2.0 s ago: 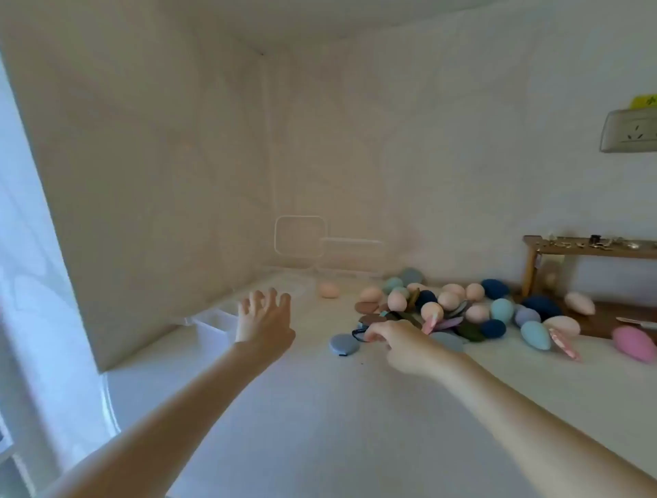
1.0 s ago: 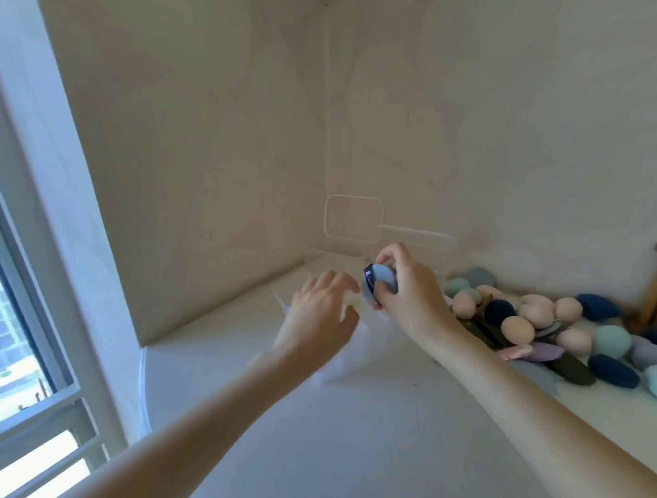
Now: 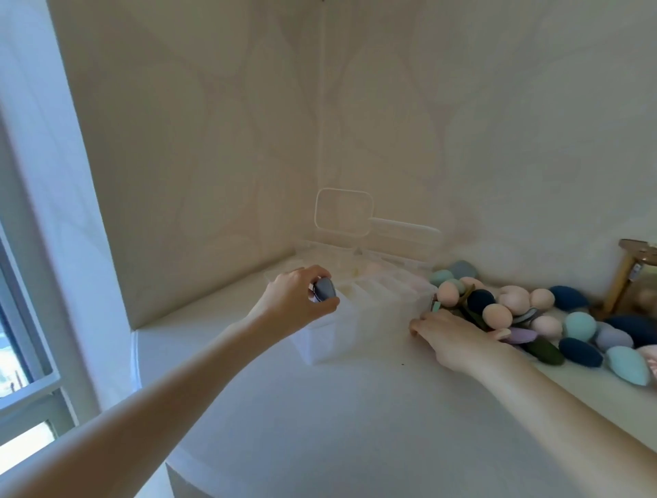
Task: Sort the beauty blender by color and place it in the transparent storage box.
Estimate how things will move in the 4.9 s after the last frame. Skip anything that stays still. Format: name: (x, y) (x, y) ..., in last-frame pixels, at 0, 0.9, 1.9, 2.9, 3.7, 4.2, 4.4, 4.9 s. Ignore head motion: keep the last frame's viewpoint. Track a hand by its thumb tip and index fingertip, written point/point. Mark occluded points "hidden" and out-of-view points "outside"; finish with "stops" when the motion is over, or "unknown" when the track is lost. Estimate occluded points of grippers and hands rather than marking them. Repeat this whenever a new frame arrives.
blue puff with navy ribbon: (323, 291) (303, 301) (301, 337) (307, 340) (306, 341) (306, 341) (308, 343) hidden
light blue round puff: (402, 316) (356, 278) (304, 334) (313, 343) (309, 343) (310, 343) (312, 344) hidden
brown puff with turquoise ribbon: (431, 326) (431, 326) (431, 326) (364, 300) (319, 298) (315, 305) (313, 320) (311, 320)
left hand: (336, 297)/(333, 276) (314, 310)/(313, 290) (300, 298)/(304, 302) (305, 309)/(307, 322) (303, 310)/(299, 324) (308, 309)/(295, 319) (307, 311)/(304, 324) (320, 346)/(303, 330)
right hand: (435, 336)/(414, 334) (371, 264)/(358, 264) (300, 301)/(301, 313) (368, 257)/(357, 266) (321, 286)/(315, 281) (312, 304)/(312, 296) (314, 304)/(307, 311) (323, 310)/(306, 333)

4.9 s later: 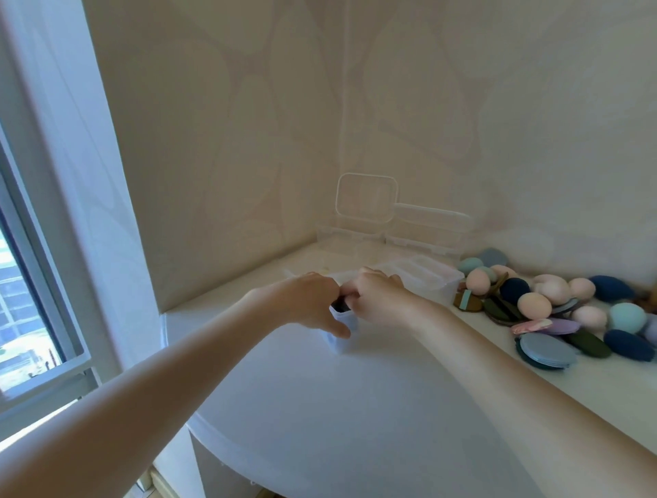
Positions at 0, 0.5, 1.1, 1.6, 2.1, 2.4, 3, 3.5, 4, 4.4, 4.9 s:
gray-blue teardrop puff: (548, 348) (548, 348) (548, 348) (548, 348) (548, 348) (555, 352) (567, 360) (438, 279) (393, 273) (353, 267) (353, 284)
gray-blue puff with teal ribbon: (547, 354) (547, 354) (547, 354) (547, 354) (547, 354) (550, 357) (555, 363) (429, 283) (396, 275) (396, 334) (398, 347)
left hand: (349, 332)/(331, 316) (349, 321)/(336, 296) (342, 321)/(335, 290) (337, 309)/(339, 278) (318, 308)/(330, 294) (402, 289)/(406, 273) (472, 328)/(473, 322) (407, 263)/(413, 266) (398, 292)/(396, 264) (361, 266)/(354, 260) (383, 269)/(346, 287)
right hand: (352, 295)/(335, 318) (331, 294)/(339, 302) (330, 295)/(340, 301) (357, 274)/(332, 285) (354, 292)/(336, 305) (431, 271)/(410, 279) (543, 343)/(525, 328) (428, 264)/(437, 250) (370, 259)/(385, 254) (405, 319)/(407, 310) (356, 285)/(355, 275)

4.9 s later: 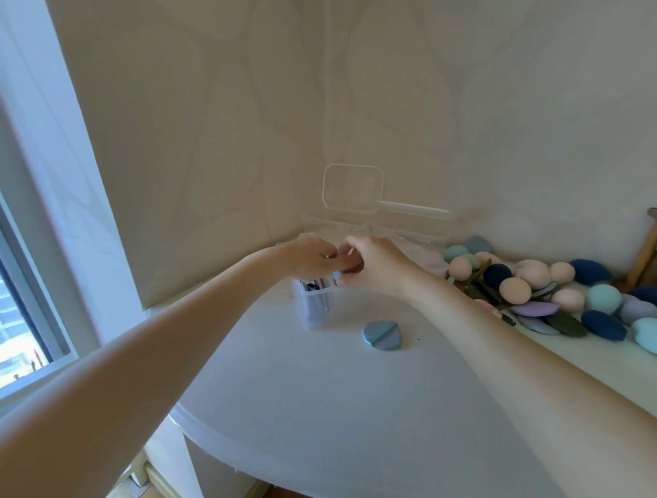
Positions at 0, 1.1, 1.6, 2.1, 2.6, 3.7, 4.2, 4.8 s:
gray-blue teardrop puff: (335, 273) (328, 301) stops
gray-blue puff with teal ribbon: (382, 335) (382, 335) (380, 335) (334, 263) (330, 297) hidden hidden hidden
pink patterned puff: (488, 308) (488, 308) (488, 308) (488, 308) (488, 308) (372, 242) (333, 257) (331, 295)
left hand: (365, 258)/(330, 278) (316, 260)/(331, 253) (328, 282)/(336, 286) (320, 278)/(337, 285) (321, 280)/(334, 283) (331, 274)/(342, 285) (328, 273)/(339, 285) (321, 268)/(330, 272)
right hand: (339, 275)/(338, 265) (333, 269)/(338, 280) (383, 340)/(369, 327) (339, 255)/(343, 245) (338, 275)/(349, 295) (379, 221)/(371, 220) (337, 241)/(339, 245) (331, 271)/(344, 291)

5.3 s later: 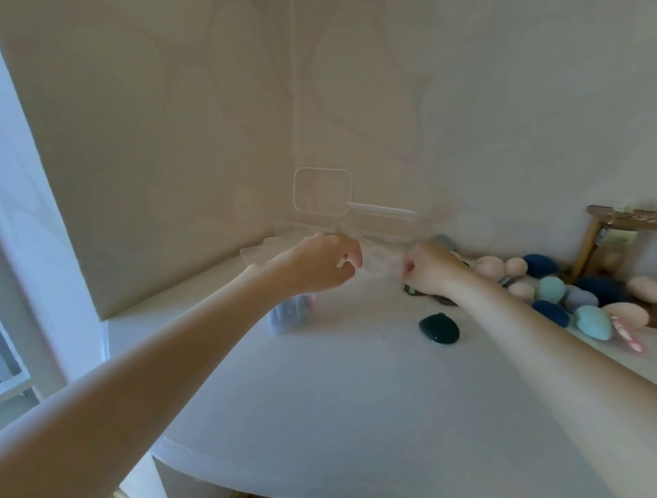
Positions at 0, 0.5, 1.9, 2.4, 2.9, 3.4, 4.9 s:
dark teal puff: (439, 329) (412, 305) (328, 300) stops
mustard puff with turquoise ribbon: hidden hidden (420, 284) (412, 285) (414, 284) (413, 283) (331, 286)
left hand: (348, 259)/(361, 261) (317, 246)/(331, 254) (335, 264)/(348, 269) (323, 269)/(340, 265) (318, 267)/(335, 266) (321, 268)/(328, 279) (323, 270)/(327, 275)
right hand: (408, 270)/(409, 287) (398, 295)/(388, 289) (429, 265)/(421, 270) (412, 286)/(412, 279) (416, 285)/(414, 277) (411, 282)/(409, 278) (328, 267)/(327, 278)

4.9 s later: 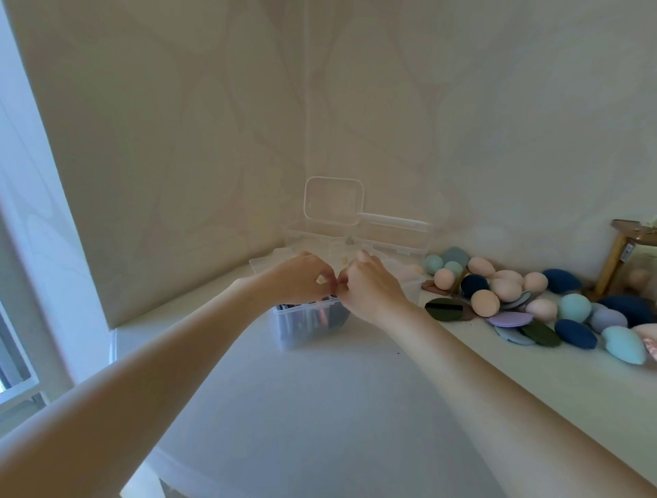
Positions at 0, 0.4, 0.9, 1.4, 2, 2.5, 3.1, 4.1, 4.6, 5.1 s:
olive puff with black ribbon: (445, 308) (445, 308) (400, 287) (349, 263) (336, 296) (343, 293) stops
brown teardrop puff: (464, 313) (464, 313) (464, 313) (464, 313) (464, 313) (464, 313) (444, 308) (355, 283) (356, 302) (355, 302)
mauve triangular puff: (434, 287) (434, 287) (434, 287) (434, 287) (434, 287) (434, 287) (434, 287) (434, 287) (426, 280) (418, 274)
left hand: (332, 282)/(336, 287) (331, 280)/(337, 281) (336, 282)/(339, 285) (329, 282)/(345, 295) (325, 278)/(340, 288) (326, 267)/(342, 262) (363, 283)/(373, 276) (351, 286)/(357, 267) (349, 285)/(360, 294) (348, 287)/(356, 294)
right hand: (337, 279)/(335, 290) (421, 247)/(398, 252) (440, 285)/(438, 280) (353, 259)/(354, 245) (343, 275)/(339, 284) (393, 247)/(373, 248) (443, 303)/(444, 288) (352, 279)/(344, 287) (417, 289)/(406, 289) (419, 280)/(415, 293)

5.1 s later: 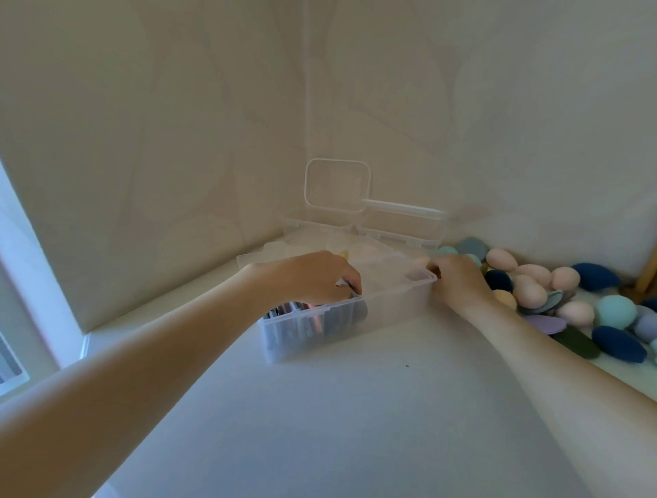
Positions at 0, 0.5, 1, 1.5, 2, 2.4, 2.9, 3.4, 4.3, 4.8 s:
clear compartment storage box: (338, 297) (338, 297) (338, 297) (338, 297) (338, 297) (338, 297) (338, 297) (371, 299) (360, 303) (364, 304)
brown teardrop puff: (356, 307) (356, 297) (351, 297) (348, 297) (352, 293) (343, 296) (352, 298) (377, 297) (376, 295) (392, 299)
mauve triangular puff: (431, 271) (370, 261) (365, 258) (353, 289) (356, 288) (347, 291) (358, 293) (382, 293) (382, 292) (398, 295)
tan-brown flat puff: (481, 280) (481, 280) (481, 280) (481, 280) hidden hidden hidden hidden (398, 293) (407, 293)
left hand: (349, 287)/(359, 294) (348, 290)/(353, 269) (349, 291)/(350, 255) (348, 289)/(358, 282) (352, 287)/(363, 279) (343, 296)/(353, 292) (350, 296)/(364, 298) (368, 287)/(386, 296) (373, 293)/(389, 281) (389, 295)/(416, 271)
right hand: (432, 276)/(427, 292) (366, 245)/(381, 258) (364, 243)/(379, 260) (377, 252)/(375, 261) (440, 270)/(428, 272) (440, 275)/(433, 273) (449, 277)/(433, 278) (434, 283)/(440, 284) (395, 272)/(400, 269) (407, 278)/(406, 296)

